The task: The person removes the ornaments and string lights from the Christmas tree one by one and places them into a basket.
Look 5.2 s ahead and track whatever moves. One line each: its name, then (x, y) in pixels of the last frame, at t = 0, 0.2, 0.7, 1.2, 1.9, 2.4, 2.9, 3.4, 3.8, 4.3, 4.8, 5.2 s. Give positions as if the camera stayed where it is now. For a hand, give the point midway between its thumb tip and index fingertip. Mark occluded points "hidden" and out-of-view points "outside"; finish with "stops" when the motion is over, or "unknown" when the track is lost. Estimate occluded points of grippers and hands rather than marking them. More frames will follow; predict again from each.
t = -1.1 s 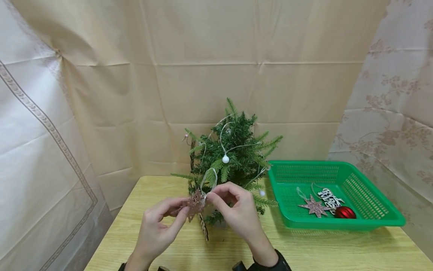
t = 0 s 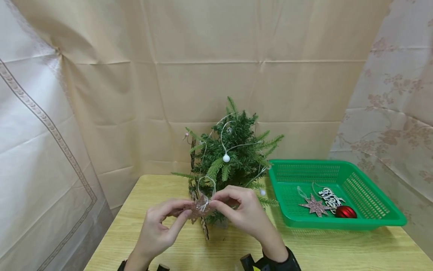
rose-gold glitter snowflake star ornament: (200, 207) (201, 209) (216, 211) (264, 220) (303, 185) (299, 184) (298, 193) (296, 200) (297, 201) stops
left hand: (192, 209) (194, 210) (209, 213) (249, 223) (298, 234) (298, 220) (296, 221) (295, 224) (294, 224) (296, 223) (298, 226) (308, 234)
right hand: (211, 204) (213, 206) (231, 204) (279, 205) (312, 176) (301, 177) (297, 184) (296, 192) (301, 193) (300, 193) (299, 185) (284, 159)

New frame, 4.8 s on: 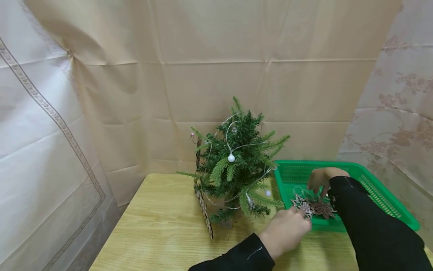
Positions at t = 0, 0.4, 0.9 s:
left hand: (304, 229) (314, 236) unknown
right hand: (306, 186) (290, 160) unknown

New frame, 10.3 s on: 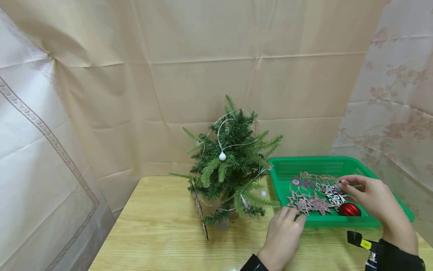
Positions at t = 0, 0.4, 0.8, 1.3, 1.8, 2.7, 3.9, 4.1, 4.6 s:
colorful Merry Christmas sign ornament: (317, 181) (310, 177) (302, 176) (301, 189) (300, 190) (298, 191) (295, 195) stops
left hand: (299, 220) (299, 221) (299, 221) (298, 222) (299, 222) (300, 222) (249, 227) (223, 217) (189, 203)
right hand: (337, 183) (328, 174) (315, 171) (314, 183) (312, 183) (309, 182) (285, 181) (283, 188) (245, 216)

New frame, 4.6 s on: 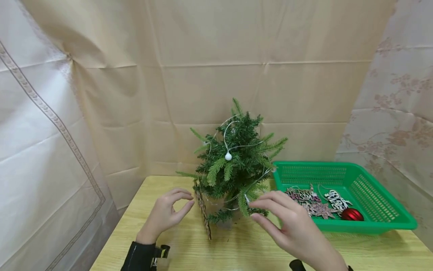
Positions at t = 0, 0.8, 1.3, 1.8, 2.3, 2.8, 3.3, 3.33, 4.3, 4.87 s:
plain wooden Merry Christmas sign ornament: (203, 210) (203, 210) (201, 198) (198, 204) (200, 203) (200, 203) (200, 204) (200, 204) (194, 205) (187, 197)
left hand: (194, 201) (194, 187) (195, 186) (196, 185) (199, 190) (199, 189) (196, 193) (196, 193) (188, 189) (183, 185)
right hand: (250, 212) (196, 223) (198, 207) (198, 204) (197, 203) (199, 201) (199, 200) (199, 200) (195, 198) (192, 188)

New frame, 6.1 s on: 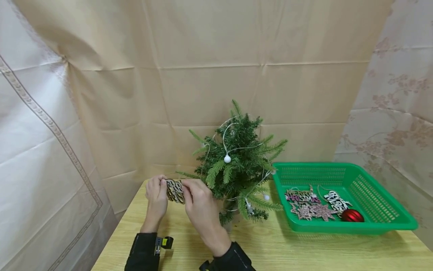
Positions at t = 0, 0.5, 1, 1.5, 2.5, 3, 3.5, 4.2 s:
plain wooden Merry Christmas sign ornament: (177, 191) (174, 186) (170, 190) (172, 190) (171, 190) (185, 195) (188, 197) (233, 207)
left hand: (166, 180) (162, 178) (166, 178) (163, 180) (164, 181) (168, 178) (171, 184) (214, 200)
right hand: (182, 185) (177, 187) (173, 181) (179, 188) (178, 197) (194, 196) (207, 202) (259, 202)

